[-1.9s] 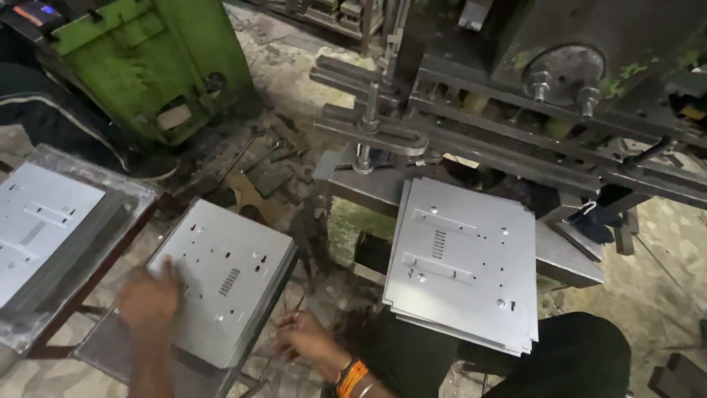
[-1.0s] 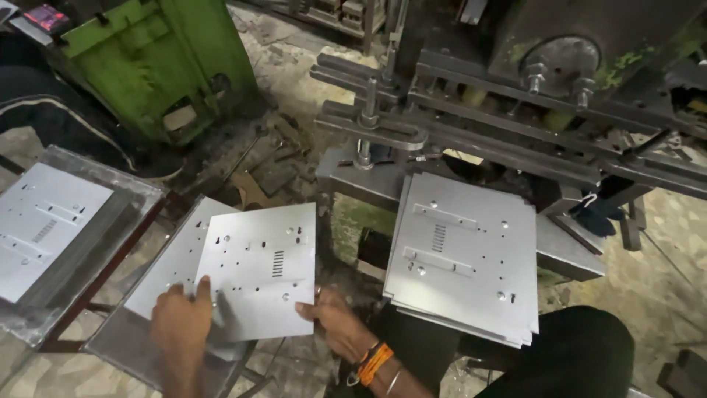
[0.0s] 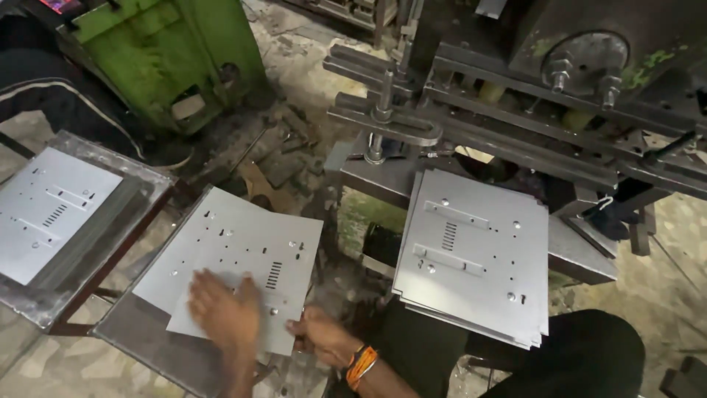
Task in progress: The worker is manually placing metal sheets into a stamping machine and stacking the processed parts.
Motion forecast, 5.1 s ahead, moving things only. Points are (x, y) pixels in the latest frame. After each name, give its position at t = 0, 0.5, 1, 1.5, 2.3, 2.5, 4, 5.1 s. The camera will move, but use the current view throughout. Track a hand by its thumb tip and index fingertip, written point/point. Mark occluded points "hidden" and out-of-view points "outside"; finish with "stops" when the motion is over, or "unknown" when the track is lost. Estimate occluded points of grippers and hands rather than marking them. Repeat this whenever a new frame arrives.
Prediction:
perforated grey metal sheet: (245, 276) (245, 278) (239, 275) (261, 275) (559, 197) (554, 187) (533, 286) (543, 190)
left hand: (246, 276)/(203, 272) (192, 274)/(173, 299) (174, 263)/(144, 294) (182, 281)/(191, 307) (456, 199)/(439, 182) (454, 187)/(454, 181) (429, 257)/(453, 267) (460, 175)/(466, 184)
right hand: (283, 324)/(275, 319) (281, 322)/(277, 321) (275, 323)/(277, 325) (305, 300)/(302, 283) (576, 234)/(572, 216) (568, 223)/(557, 214) (474, 274)/(485, 198) (567, 212)/(558, 208)

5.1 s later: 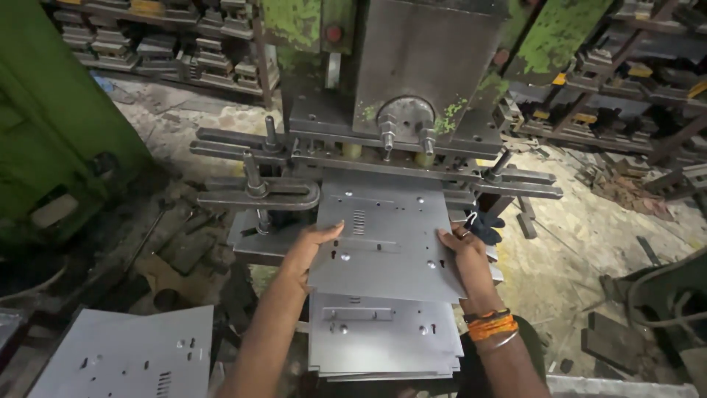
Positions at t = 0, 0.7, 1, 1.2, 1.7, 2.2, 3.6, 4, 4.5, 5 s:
perforated grey metal sheet: (384, 235) (375, 242) (374, 273) (373, 308) stops
perforated grey metal sheet: (135, 365) (135, 365) outside outside (233, 349) (385, 279) (391, 239) (395, 280) (388, 322) (403, 273)
left hand: (341, 224)/(352, 229) (245, 288)/(256, 285) (161, 338)/(154, 338) outside unknown
right hand: (443, 231)/(437, 229) (436, 235)/(429, 229) (444, 264)/(436, 253) (441, 278)/(446, 258) (315, 337)/(315, 323) (432, 286)/(435, 274) (434, 232)/(431, 229) (428, 268)/(434, 228) (383, 291)/(385, 237) (455, 280)/(456, 266)

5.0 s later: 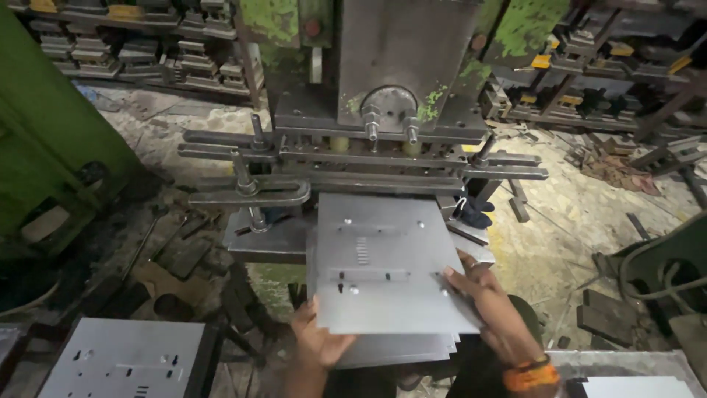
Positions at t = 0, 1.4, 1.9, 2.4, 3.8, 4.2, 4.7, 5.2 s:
perforated grey metal sheet: (392, 264) (381, 228) (384, 242) (358, 315) stops
perforated grey metal sheet: (127, 369) (127, 369) (127, 369) (127, 369) outside outside (122, 392) (239, 319)
left hand: (312, 297)/(341, 280) (329, 228)/(335, 225) (331, 248)/(332, 238) (196, 300)/(188, 288) outside (112, 393)/outside (73, 396)/outside (191, 343)/(208, 332)
right hand: (444, 269)/(446, 254) (430, 226)/(424, 216) (435, 246)/(443, 245) (364, 284)/(361, 269) outside outside outside/(186, 388) (336, 344)/(339, 315)

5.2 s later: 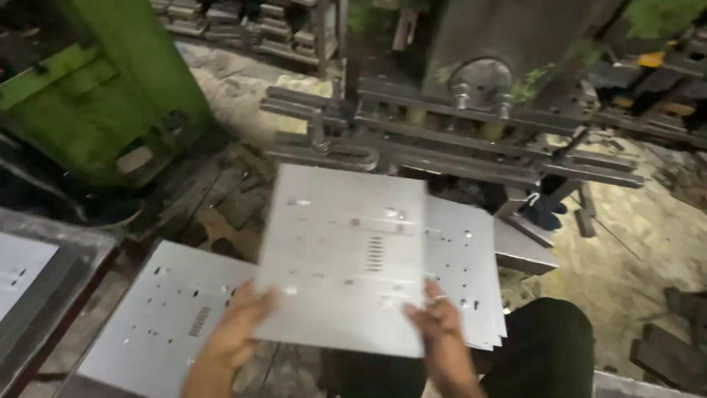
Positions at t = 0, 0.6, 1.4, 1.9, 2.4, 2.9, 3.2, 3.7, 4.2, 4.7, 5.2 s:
perforated grey metal sheet: (344, 259) (457, 211) (449, 214) (445, 274) (448, 295) (460, 216) (455, 216) (448, 214) (448, 218) (438, 258) (438, 258)
perforated grey metal sheet: (171, 318) (171, 318) (171, 318) (171, 318) (171, 318) (171, 318) (171, 318) (171, 318) (171, 318) (171, 318) (189, 316)
left hand: (273, 279)/(283, 274) (406, 212)/(407, 216) (400, 209)/(401, 212) (361, 248)/(418, 257) (366, 262)/(402, 252) (416, 176)/(432, 188) (412, 176)/(426, 186) (313, 222)/(319, 227) (178, 305)/(130, 307) (158, 307)/(124, 310) (176, 309)/(124, 315)
right hand: (406, 310)/(408, 284) (515, 221)/(505, 216) (506, 219)/(502, 220) (484, 246)/(480, 205) (469, 261)/(482, 213) (523, 211)/(516, 203) (513, 211)/(507, 205) (505, 206)/(499, 203) (499, 216)/(497, 210) (311, 298)/(310, 289) (242, 351)/(243, 349)

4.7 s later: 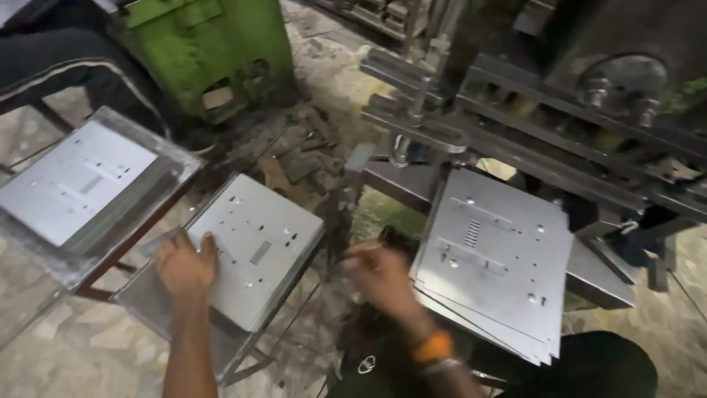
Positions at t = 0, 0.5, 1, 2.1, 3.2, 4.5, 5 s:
left hand: (209, 237)/(178, 232) (225, 243)/(178, 235) (226, 244)/(181, 235) (216, 242)/(170, 235) (218, 244)/(165, 240) (233, 254)/(175, 247) (230, 247)/(180, 242)
right hand: (355, 266)/(356, 257) (275, 298)/(275, 297) (269, 298)/(270, 306) (276, 290)/(276, 303) (273, 300)/(268, 306) (259, 306)/(260, 316) (251, 300)/(254, 316)

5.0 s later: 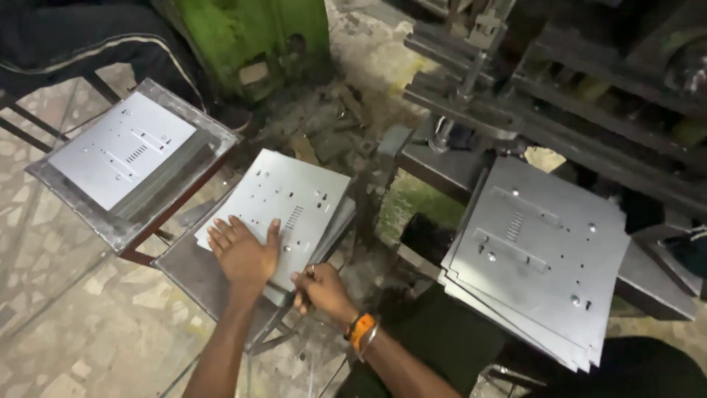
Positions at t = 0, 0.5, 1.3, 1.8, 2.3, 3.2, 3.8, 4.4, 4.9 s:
perforated grey metal sheet: (277, 217) (282, 223) (295, 241) (282, 221) (402, 232) (591, 207) (592, 206) (567, 306) (590, 273)
left hand: (275, 222)/(228, 215) (224, 194)/(176, 183) (266, 221)/(242, 229) (223, 189)/(202, 191) (316, 224)/(325, 222) (527, 182)/(527, 187) (526, 178)/(521, 182) (470, 226)/(499, 231) (520, 239)/(526, 232)
right hand: (295, 274)/(297, 290) (348, 292)/(357, 280) (332, 280)/(327, 271) (312, 270)/(312, 263) (449, 296)/(444, 262) (652, 233)/(640, 229) (651, 228)/(647, 236) (584, 253)/(583, 192) (639, 264)/(681, 232)

